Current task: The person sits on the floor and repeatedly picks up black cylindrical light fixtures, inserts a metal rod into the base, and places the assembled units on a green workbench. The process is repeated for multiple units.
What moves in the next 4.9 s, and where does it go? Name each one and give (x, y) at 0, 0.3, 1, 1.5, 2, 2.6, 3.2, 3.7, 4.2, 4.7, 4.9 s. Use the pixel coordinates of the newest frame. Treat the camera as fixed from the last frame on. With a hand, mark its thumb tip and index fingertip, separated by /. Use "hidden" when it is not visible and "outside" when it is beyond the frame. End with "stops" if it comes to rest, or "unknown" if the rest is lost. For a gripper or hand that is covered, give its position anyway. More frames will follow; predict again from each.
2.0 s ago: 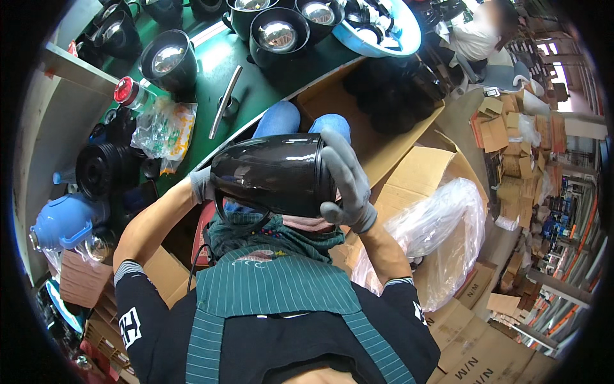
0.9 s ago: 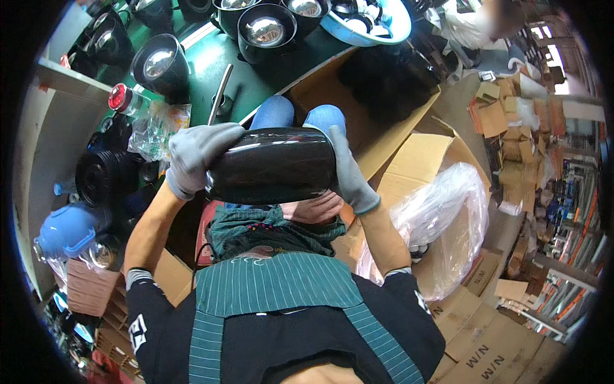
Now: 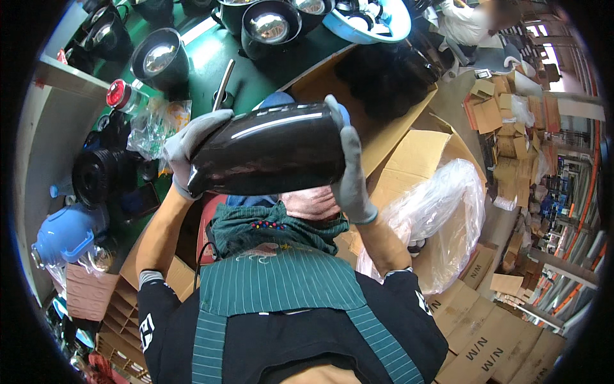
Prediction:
black thermos jug: (269, 150) (258, 159) (268, 160) (277, 151) (289, 178) (280, 196) (280, 196) (280, 196) (280, 196) (280, 196) (277, 189)
metal T-handle wrench: (223, 90) (223, 90) (223, 90) (223, 90) (221, 92) (317, 134) (317, 148) (292, 150) (298, 160) (297, 148) (291, 135)
left hand: (227, 147)/(223, 114) (203, 141)/(233, 138) (231, 160)/(230, 125) (237, 149)/(235, 123) (216, 109)/(203, 90) (281, 153)/(285, 129) (295, 178)/(282, 132) (292, 128)/(294, 144) (337, 147)/(341, 150) (353, 129)/(355, 134) (335, 112)/(343, 96)
right hand: (352, 130)/(329, 100) (323, 187)/(324, 102) (329, 132)/(312, 111) (354, 118)/(322, 96) (294, 182)/(287, 127) (340, 114)/(315, 103) (298, 114)/(276, 111) (318, 223)/(330, 219) (285, 252)/(299, 242) (280, 229)/(279, 219) (300, 202)/(279, 175)

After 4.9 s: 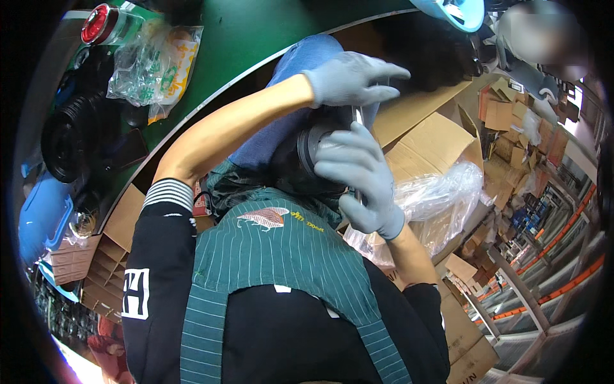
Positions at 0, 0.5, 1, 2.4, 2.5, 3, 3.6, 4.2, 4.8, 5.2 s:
black thermos jug: (299, 158) (320, 165) (308, 182) stops
metal T-handle wrench: (358, 130) (369, 143) (343, 145) (323, 135) (319, 125) (272, 123) (252, 138) (258, 122) (280, 128) (300, 141)
left hand: (392, 91)/(404, 74) (321, 139)/(327, 140) (344, 120)/(329, 97) (301, 174)/(304, 149) (306, 169)/(288, 160) (292, 154)/(269, 154) (274, 173)/(248, 167) (300, 161)/(262, 134) (269, 159)/(275, 117) (288, 148)/(265, 134)
right hand: (338, 200)/(322, 165) (415, 139)/(382, 99) (390, 126)/(374, 77) (355, 90)/(333, 75) (331, 84)/(313, 75) (270, 72)/(236, 100) (269, 73)/(225, 97) (234, 66)/(215, 80) (312, 89)/(290, 86) (340, 101)/(317, 94)

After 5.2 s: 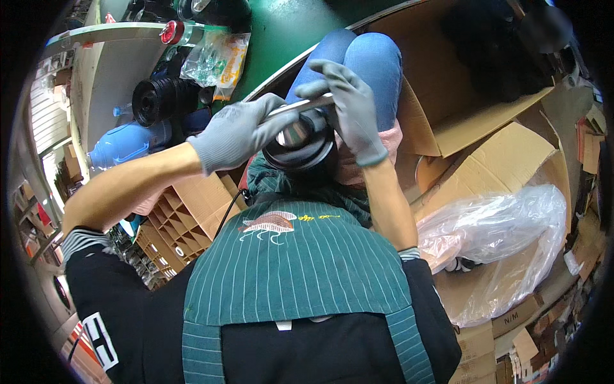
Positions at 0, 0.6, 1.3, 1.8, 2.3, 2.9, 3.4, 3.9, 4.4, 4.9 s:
metal T-handle wrench: (297, 111) (281, 118) (320, 119) (316, 129) (317, 112) (321, 114) (330, 106) (341, 116) (345, 125) (339, 113)
left hand: (286, 117)/(280, 110) (290, 105)/(294, 99) (353, 96)/(355, 90) (312, 165)/(309, 114) (299, 109)/(300, 86) (312, 88)/(329, 87) (367, 68)/(370, 91) (383, 79)/(380, 93) (408, 98)/(408, 108) (407, 94)/(400, 109)
right hand: (329, 69)/(310, 68) (318, 121)/(310, 135) (334, 214)/(327, 204) (362, 88)/(362, 116) (353, 81)/(341, 89) (369, 116)/(369, 118) (346, 163)/(349, 163) (335, 206)/(365, 199) (314, 213)/(322, 207) (308, 207)/(300, 188)

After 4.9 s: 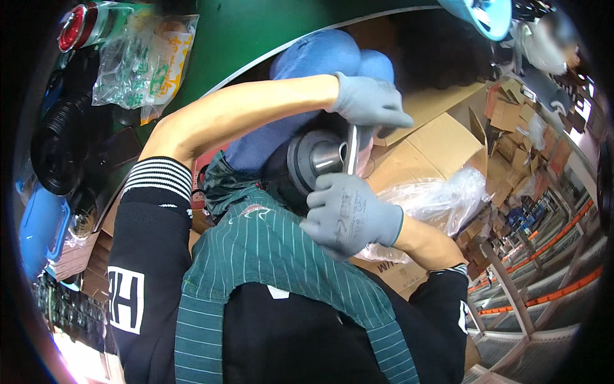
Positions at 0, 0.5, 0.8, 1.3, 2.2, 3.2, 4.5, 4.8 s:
black thermos jug: (296, 167) (307, 165) (300, 213) (323, 206) hidden hidden hidden hidden
metal T-handle wrench: (349, 154) outside outside (248, 2) stops
left hand: (405, 132)/(383, 132) (270, 19)/(269, 8) (230, 15)/outside (226, 100)/(222, 65) unknown
right hand: (326, 242)/(318, 230) (305, 192)/(347, 145) (298, 257)/(324, 225) (319, 253)/(358, 222) (421, 122)/(398, 89) (390, 41)/(376, 34) (374, 68)/(362, 60) (373, 68)/(361, 61)

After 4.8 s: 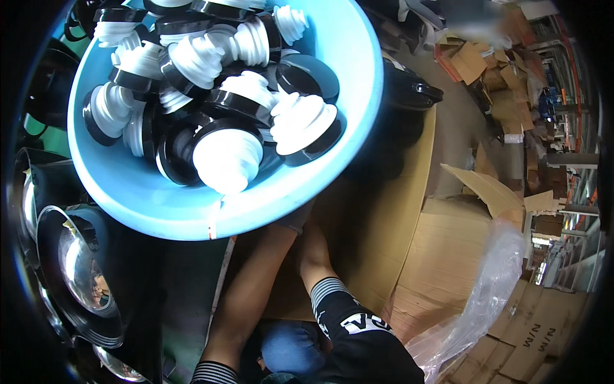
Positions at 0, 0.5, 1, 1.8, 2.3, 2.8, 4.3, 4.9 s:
black thermos jug: hidden hidden hidden hidden hidden hidden outside (214, 358)
stack of black round base caps: hidden hidden (361, 292) (208, 291) (171, 316) (181, 298) (170, 306) (170, 306)
left hand: (318, 174)/(308, 164) (341, 203)/(338, 195) outside outside outside unknown
right hand: (319, 223)/(306, 218) (332, 243)/(318, 241) (322, 253)/(298, 247) (232, 230)/(200, 225) (254, 242)/(206, 239) (324, 332)/(322, 218) outside unknown

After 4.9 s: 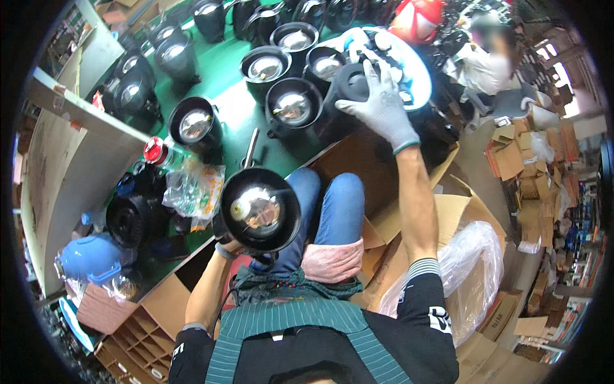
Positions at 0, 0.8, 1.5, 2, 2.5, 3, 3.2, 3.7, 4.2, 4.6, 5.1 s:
black thermos jug: (259, 211) (292, 238) (306, 243) (305, 232) (299, 240) (296, 238) (286, 236) (302, 246) (349, 231) (334, 241) (325, 233)
black round base cap: (358, 84) (338, 248) (351, 250) (358, 228) (360, 241) (367, 250) (365, 253) (368, 253) (376, 252) (383, 251) (391, 250)
left hand: (243, 209)/(261, 200) (281, 254)/(297, 227) unknown
right hand: (345, 103)/(369, 61) (320, 288)/(328, 232) (335, 293)/(347, 235) (354, 239)/(350, 218) (358, 233)/(346, 209) (368, 238)/(355, 206) (365, 262)/(363, 208) (374, 230)/(353, 205) (336, 257)/(361, 216) (353, 249)/(357, 223) (395, 242)/(382, 213)

